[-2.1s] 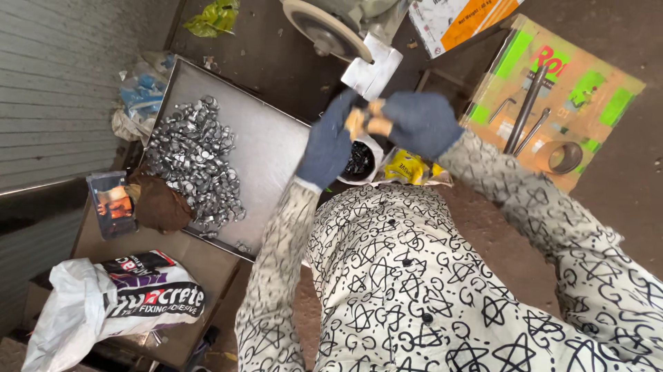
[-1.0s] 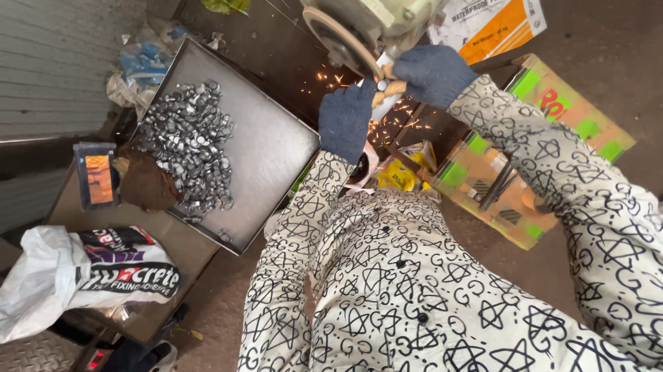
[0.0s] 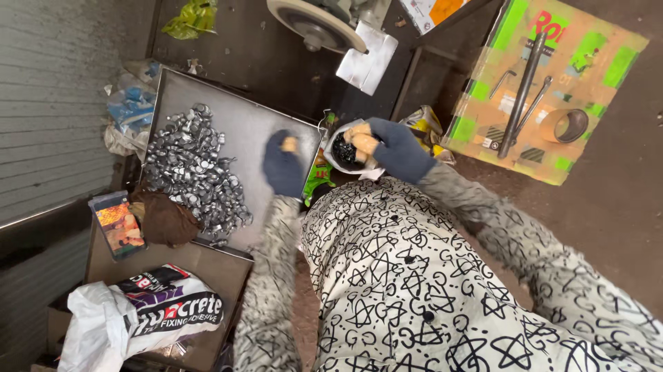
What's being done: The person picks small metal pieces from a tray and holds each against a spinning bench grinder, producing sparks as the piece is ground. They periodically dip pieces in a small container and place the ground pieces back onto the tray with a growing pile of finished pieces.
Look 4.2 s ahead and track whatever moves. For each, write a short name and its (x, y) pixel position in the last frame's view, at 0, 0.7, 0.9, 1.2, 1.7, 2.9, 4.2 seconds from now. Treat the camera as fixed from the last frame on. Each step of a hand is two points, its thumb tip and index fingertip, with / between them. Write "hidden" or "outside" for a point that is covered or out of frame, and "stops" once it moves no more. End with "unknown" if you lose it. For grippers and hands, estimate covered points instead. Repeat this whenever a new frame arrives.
small metal piece: hidden (366, 57) (367, 56) (367, 59) (395, 138) hidden hidden
left hand: (284, 138)/(283, 123) (353, 74)/(346, 58) (357, 67)/(345, 60) (354, 82)/(346, 51) (327, 101)/(305, 87) (315, 138)/(301, 120) (298, 131)/(284, 114)
right hand: (361, 140)/(351, 136) (372, 73)/(377, 51) (371, 71)/(378, 51) (382, 61)/(373, 44) (383, 109)/(372, 115) (512, 93)/(541, 75) (499, 85)/(525, 78)

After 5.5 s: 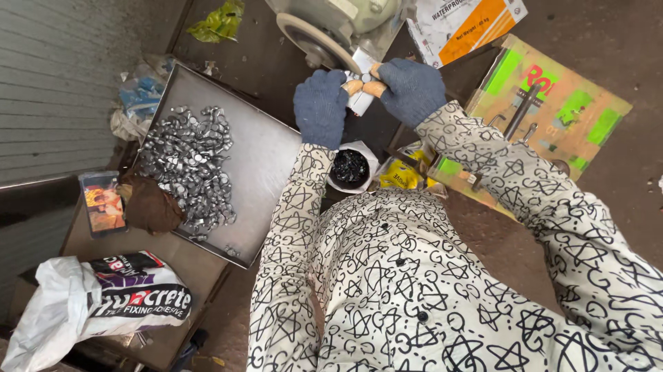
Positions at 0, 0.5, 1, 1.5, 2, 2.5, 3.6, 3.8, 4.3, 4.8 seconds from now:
small metal piece: (365, 77) (365, 82) (368, 178) (353, 191) hidden hidden hidden hidden hidden hidden
small metal piece: hidden hidden hidden hidden hidden (364, 79) (380, 185) hidden hidden hidden
small metal piece: hidden hidden hidden hidden hidden hidden hidden hidden (306, 147) (364, 78)
left hand: (347, 87)/(343, 78) (356, 97)/(353, 78) (230, 98)/(223, 90) (224, 105)/(214, 97) (278, 124)/(271, 107) (349, 92)/(345, 71) (246, 109)/(219, 96) (246, 127)/(237, 112) (303, 146)/(300, 134) (345, 88)/(341, 76)
right hand: (365, 92)/(375, 76) (372, 85)/(364, 67) (406, 141)/(360, 141) (401, 173)/(345, 153) (359, 167)/(352, 152) (361, 95)/(374, 79) (383, 157)/(370, 168) (349, 172)/(343, 172) (330, 173)/(331, 154) (361, 92)/(371, 78)

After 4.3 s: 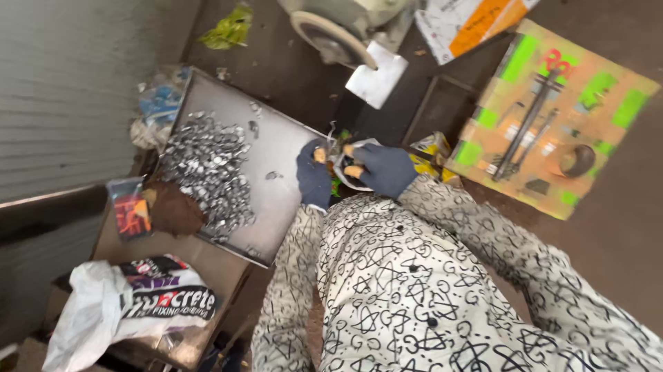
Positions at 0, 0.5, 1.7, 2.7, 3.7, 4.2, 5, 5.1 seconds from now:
small metal piece: (322, 146) (380, 74) hidden hidden hidden hidden hidden hidden
small metal piece: (254, 128) (254, 128) (316, 128) (380, 77) hidden hidden hidden hidden
small metal piece: (256, 109) (256, 109) (256, 109) (256, 109) (366, 80) (376, 79) hidden hidden
small metal piece: (273, 176) (273, 176) (273, 176) (273, 176) (273, 176) (273, 176) (273, 176) (286, 167)
left hand: (320, 146)/(316, 134) (361, 85)/(357, 73) (319, 129)/(311, 108) (373, 99)/(371, 79) (375, 108)/(380, 84) (356, 93)/(354, 72) (350, 138)/(339, 122) (307, 160)/(293, 140)
right hand: (349, 172)/(348, 152) (378, 88)/(387, 73) (359, 154)/(360, 135) (390, 82)/(381, 64) (390, 110)/(393, 88) (378, 95)/(385, 78) (398, 139)/(389, 131) (381, 153)/(373, 150)

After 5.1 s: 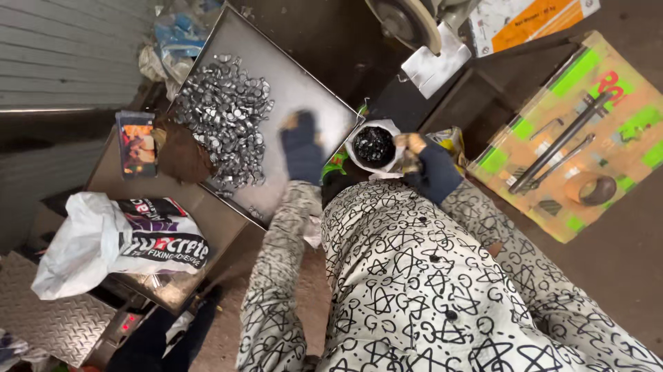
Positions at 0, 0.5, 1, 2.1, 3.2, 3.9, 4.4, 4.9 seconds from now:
small metal piece: (306, 134) (409, 92) (430, 60) hidden hidden hidden hidden hidden
small metal piece: (255, 212) (255, 212) (255, 212) (252, 206) (435, 58) hidden hidden hidden
small metal piece: hidden hidden hidden hidden hidden hidden (341, 104) (432, 57)
left hand: (330, 131)/(320, 107) (404, 99)/(399, 79) (408, 68)/(409, 53) (270, 200)/(254, 189) (407, 65)/(403, 55) (388, 101)/(384, 86) (344, 101)/(340, 83) (413, 63)/(406, 51)
right hand: (410, 140)/(401, 135) (402, 115)/(413, 94) (431, 75)/(440, 57) (369, 167)/(363, 163) (427, 75)/(442, 59) (437, 119)/(424, 124) (372, 142)/(374, 132) (429, 71)/(445, 56)

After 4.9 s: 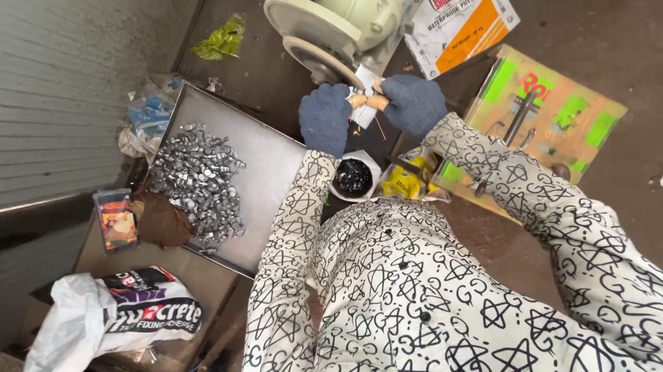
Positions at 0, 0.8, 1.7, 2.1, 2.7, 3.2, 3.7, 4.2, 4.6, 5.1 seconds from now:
small metal piece: (369, 92) (387, 184) hidden hidden hidden hidden hidden hidden hidden hidden
small metal piece: hidden hidden (369, 91) (367, 92) (356, 193) hidden hidden hidden hidden hidden
small metal piece: hidden hidden hidden hidden hidden hidden (340, 153) (368, 93) (367, 94) (366, 200)
left hand: (355, 99)/(347, 91) (284, 151)/(271, 135) (356, 97)/(350, 93) (362, 103)/(360, 86) (252, 143)/(237, 131) (255, 147)/(238, 127) (337, 149)/(330, 129) (350, 101)/(344, 93) (356, 107)/(355, 87) (269, 167)/(260, 151)
right hand: (368, 104)/(379, 89) (379, 148)/(371, 154) (369, 103)/(379, 91) (385, 102)/(365, 90) (351, 174)/(343, 181) (381, 150)/(378, 147) (350, 170)/(352, 153) (366, 105)/(375, 90) (376, 96)/(368, 80) (357, 176)/(349, 182)

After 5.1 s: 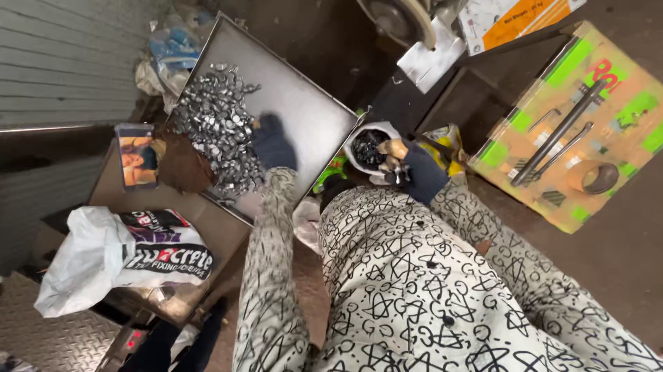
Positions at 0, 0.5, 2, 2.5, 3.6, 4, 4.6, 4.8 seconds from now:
small metal piece: hidden hidden (346, 108) (429, 54) hidden hidden hidden hidden
left hand: (300, 124)/(293, 105) (407, 95)/(402, 67) (342, 103)/(341, 85) (401, 65)/(401, 50) (285, 100)/(277, 77) (414, 76)/(407, 45) (406, 77)/(407, 47) (416, 84)/(419, 57)
right hand: (394, 146)/(383, 151) (412, 101)/(421, 79) (389, 136)/(393, 122) (426, 71)/(441, 54) (376, 149)/(372, 143) (423, 82)/(436, 68) (444, 69)/(435, 48) (445, 63)/(446, 44)

